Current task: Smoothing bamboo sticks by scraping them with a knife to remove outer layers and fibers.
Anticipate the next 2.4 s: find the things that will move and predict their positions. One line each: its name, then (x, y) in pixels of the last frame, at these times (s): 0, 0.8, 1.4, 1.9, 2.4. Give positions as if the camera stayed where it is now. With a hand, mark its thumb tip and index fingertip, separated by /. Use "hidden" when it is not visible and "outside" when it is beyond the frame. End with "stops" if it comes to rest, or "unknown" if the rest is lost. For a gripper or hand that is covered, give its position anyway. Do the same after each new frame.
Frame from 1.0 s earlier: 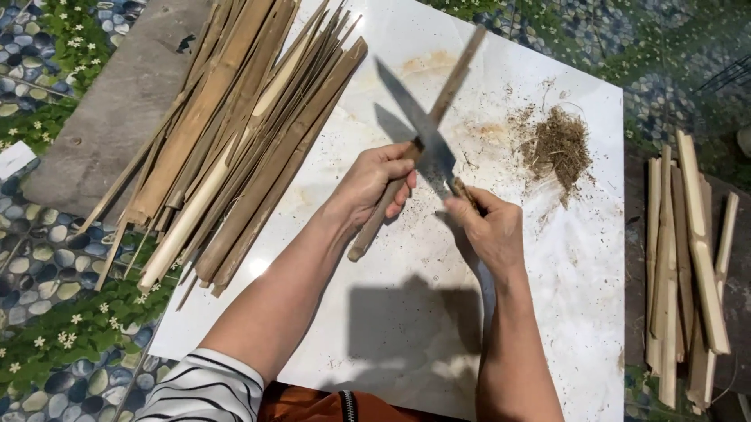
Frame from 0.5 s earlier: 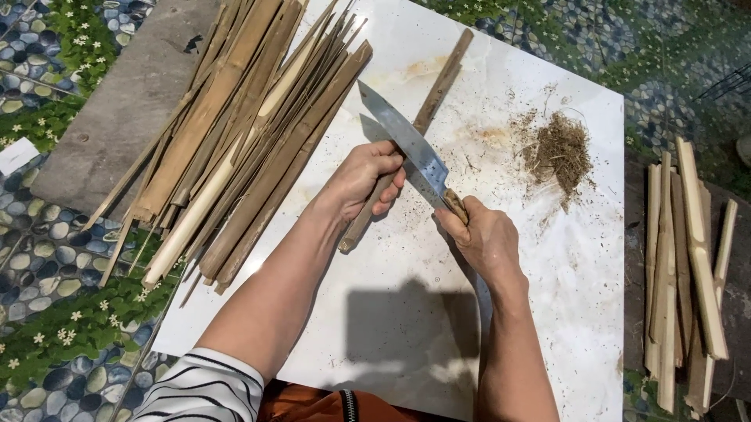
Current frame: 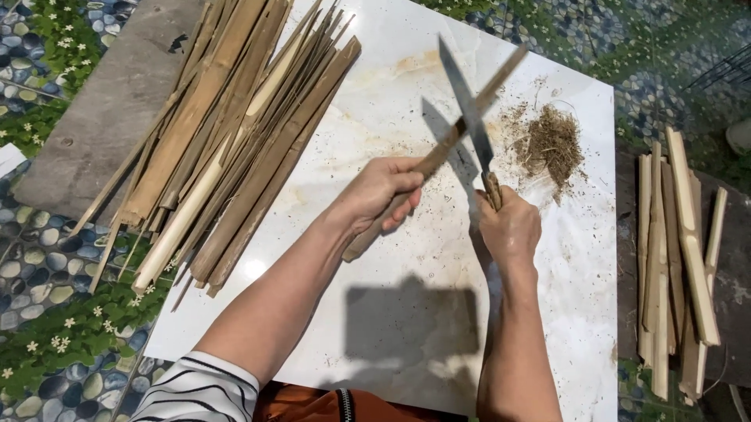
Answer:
large knife with wooden handle: (476, 130) (463, 137) (441, 136) (415, 151) (480, 132)
brown bamboo stick: (438, 156) (427, 148) (423, 143) (403, 121) (435, 154)
left hand: (416, 176)/(431, 169) (409, 169)/(424, 164) (410, 167)/(421, 156) (388, 154)/(399, 154) (418, 177)/(436, 166)
right hand: (480, 200)/(491, 219) (473, 202)/(480, 224) (464, 202)/(474, 222) (446, 212)/(459, 228) (481, 192)/(489, 215)

